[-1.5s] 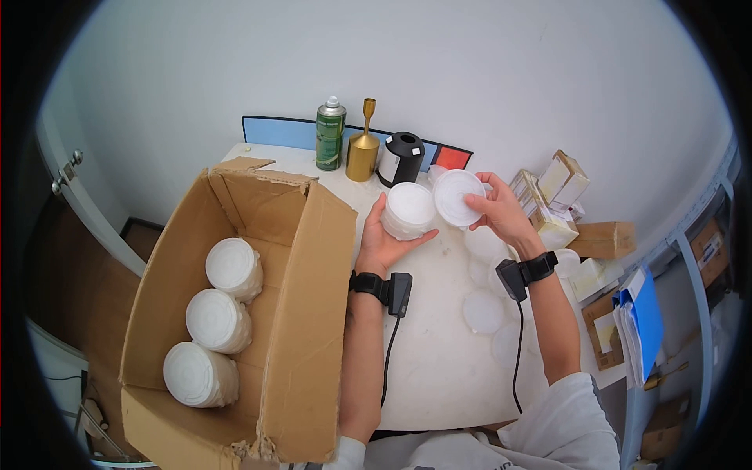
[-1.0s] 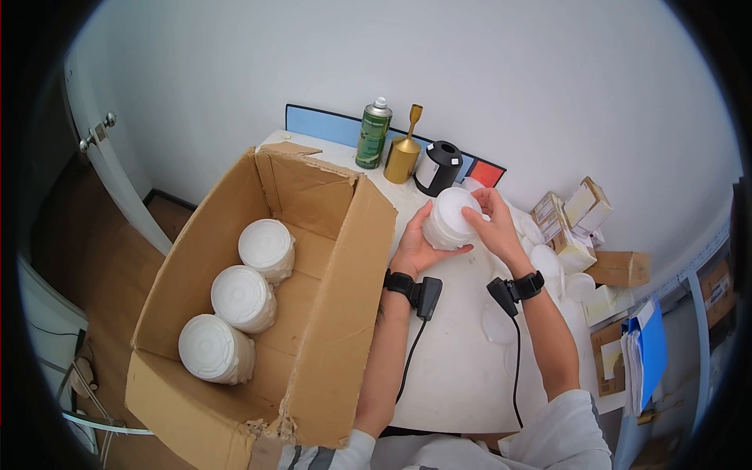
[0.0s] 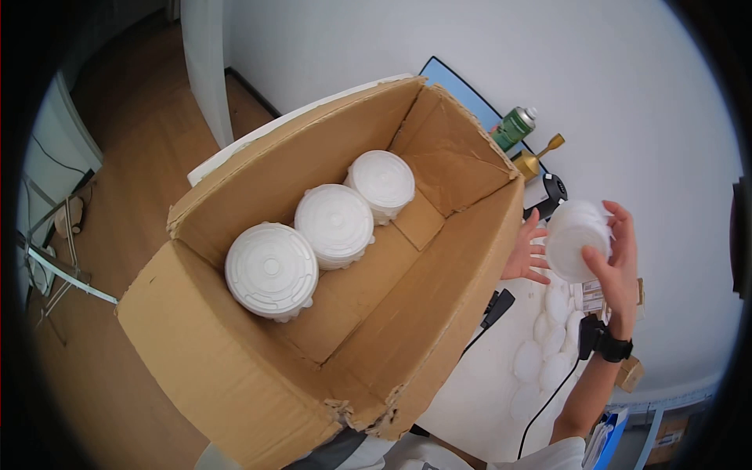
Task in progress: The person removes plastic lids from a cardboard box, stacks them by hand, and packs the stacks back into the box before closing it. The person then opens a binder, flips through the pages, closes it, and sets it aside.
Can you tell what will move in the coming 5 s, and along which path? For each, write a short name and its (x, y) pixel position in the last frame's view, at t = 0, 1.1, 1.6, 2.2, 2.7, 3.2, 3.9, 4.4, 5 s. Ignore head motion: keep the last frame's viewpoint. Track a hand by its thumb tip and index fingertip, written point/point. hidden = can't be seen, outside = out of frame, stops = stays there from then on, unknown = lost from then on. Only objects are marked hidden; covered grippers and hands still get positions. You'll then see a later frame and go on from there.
stack of white plastic lids: (578, 241) (396, 236) (406, 236) (401, 241) (414, 257) stops
stack of white plastic lids: hidden hidden hidden hidden hidden hidden hidden (554, 347) (555, 306)
left hand: (533, 208)/(557, 233) (493, 179)/(520, 194) (467, 160)/(493, 174) (447, 157)/(470, 170) (451, 168)/(466, 185) (417, 172)/(429, 187) (532, 231)/(531, 244) (548, 246)/(545, 255) (548, 248)/(546, 257)
right hand: (583, 247)/(600, 199) (402, 217)/(406, 214) (417, 206)/(415, 227) (408, 239)/(406, 228) (416, 250)/(412, 227) (438, 295)/(434, 279) (566, 293)/(578, 287) (554, 346)/(570, 333) (556, 306)/(570, 292)

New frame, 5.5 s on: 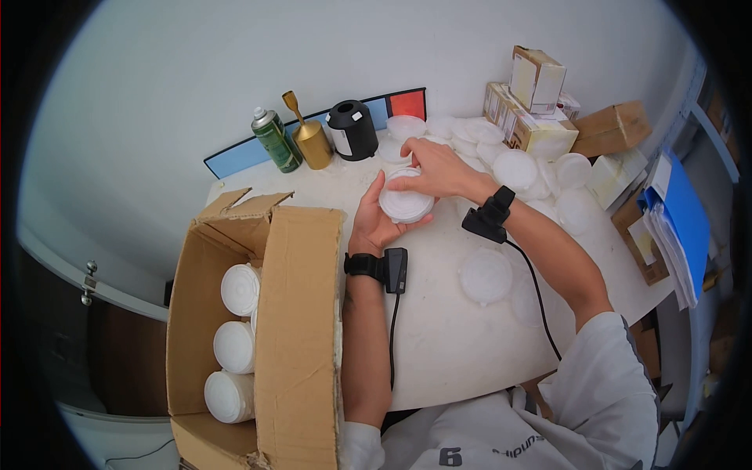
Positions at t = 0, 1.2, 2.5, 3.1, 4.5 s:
stack of white plastic lids: (407, 196) (380, 185) (382, 183) (385, 177) (375, 180)
left hand: (373, 167)/(415, 168) (337, 175)/(371, 162) (338, 177)/(371, 160) (336, 175)/(379, 159) (326, 179)/(363, 160)
right hand: (397, 183)/(409, 160) (402, 141)/(399, 120) (375, 210)/(372, 173) (377, 199)/(385, 161) (368, 186)/(371, 162)

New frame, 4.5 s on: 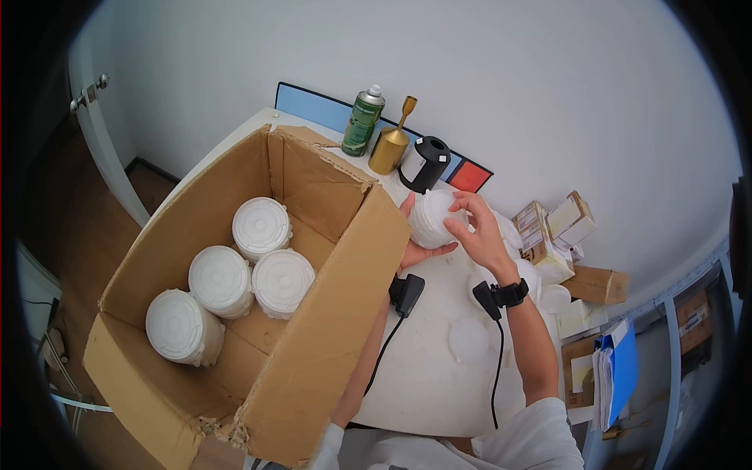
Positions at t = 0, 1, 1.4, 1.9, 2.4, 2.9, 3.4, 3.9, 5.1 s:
stack of white plastic lids: (436, 219) (419, 170) (269, 324) (236, 345) (242, 337) stops
stack of white plastic lids: hidden hidden hidden hidden hidden hidden (463, 340) (477, 343) (509, 274)
left hand: (408, 191)/(439, 198) (276, 236)/(311, 228) (234, 249)/(264, 236) (212, 257)/(239, 242) (190, 265)/(217, 247) (386, 188)/(425, 195) (456, 219)/(464, 237) (473, 368)/(479, 323) (515, 263)/(532, 256)
right hand: (445, 223)/(456, 207) (413, 195)/(424, 135) (219, 313)/(253, 314) (223, 353)/(201, 330) (243, 347)/(228, 342) (296, 158)/(296, 161) (515, 382)/(532, 364) (502, 353)/(517, 322) (515, 321)/(542, 288)

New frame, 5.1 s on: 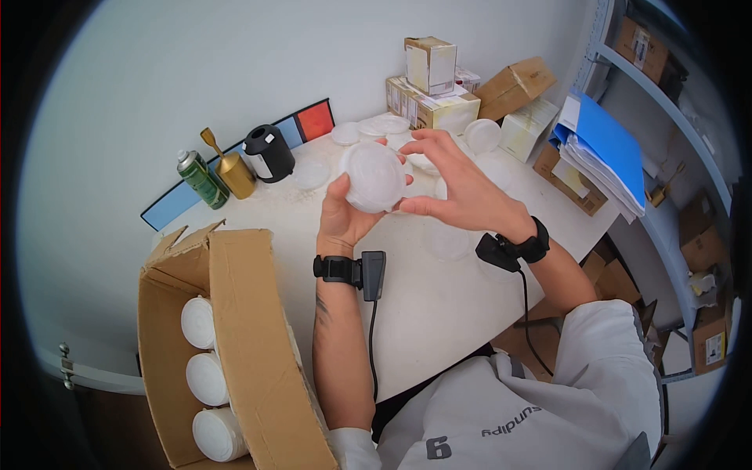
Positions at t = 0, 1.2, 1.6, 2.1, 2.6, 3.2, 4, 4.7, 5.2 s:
stack of white plastic lids: (372, 177) (352, 188) (347, 205) (212, 409) (243, 411) stops
stack of white plastic lids: hidden hidden hidden hidden hidden hidden (423, 152) (445, 138) (392, 154)
left hand: (343, 176)/(382, 140) (312, 183)/(351, 155) (309, 200)/(354, 175) (245, 256)/(277, 222) (231, 305)/(250, 272) (289, 204)/(317, 179) (407, 210)/(392, 173) (421, 218)/(403, 186) (350, 140)/(387, 125)
right hand: (411, 216)/(406, 161) (347, 192)/(338, 157) (349, 196)/(337, 173) (196, 409)/(190, 390) (239, 406)/(214, 392) (162, 315)/(162, 301) (436, 169)/(424, 148) (459, 137)/(457, 127) (409, 141)/(409, 120)

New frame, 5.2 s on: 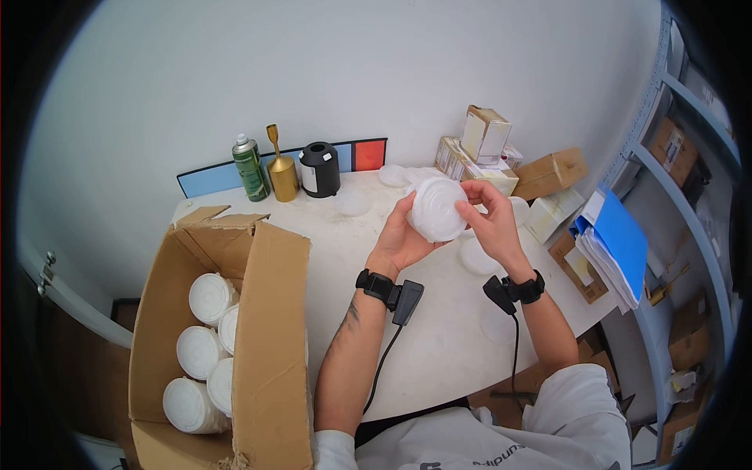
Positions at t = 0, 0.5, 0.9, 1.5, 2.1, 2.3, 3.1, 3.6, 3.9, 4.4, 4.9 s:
stack of white plastic lids: (438, 209) (426, 213) (422, 204) (415, 222) (183, 281) (197, 292) (203, 295) stops
stack of white plastic lids: hidden hidden hidden hidden hidden hidden (420, 178) (414, 180) (385, 192) (362, 214) (356, 221)
left hand: (412, 187)/(442, 183) (399, 187)/(432, 184) (383, 181)/(431, 179) (377, 191)/(423, 199) (379, 206)/(410, 213) (367, 204)/(403, 211) (355, 207)/(368, 210) (350, 208)/(363, 210) (349, 199)/(373, 205) (326, 199)/(372, 191) (330, 202)/(366, 197)
right hand: (459, 203)/(462, 185) (426, 239)/(433, 199) (417, 234)/(427, 191) (419, 225)/(412, 197) (172, 284)/(177, 262) (187, 295)/(201, 279) (424, 188)/(430, 166) (418, 190)/(412, 170) (401, 203)/(387, 182) (371, 199)/(371, 185) (381, 219)/(377, 187)

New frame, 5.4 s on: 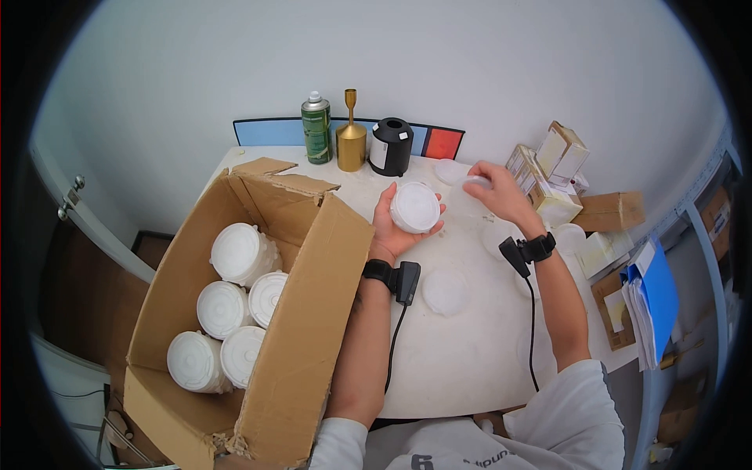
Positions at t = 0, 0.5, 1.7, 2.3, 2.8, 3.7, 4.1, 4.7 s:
stack of white plastic lids: (415, 207) (428, 209) (363, 160) (301, 287) (299, 284) (298, 290) (304, 285) (282, 301)
right hand: (463, 193)/(471, 183) (422, 231)/(427, 192) (337, 176)/(334, 138) (262, 292)/(274, 267) (246, 290)/(266, 269) (258, 297)/(254, 270) (259, 295)/(276, 278) (419, 136)/(431, 128)

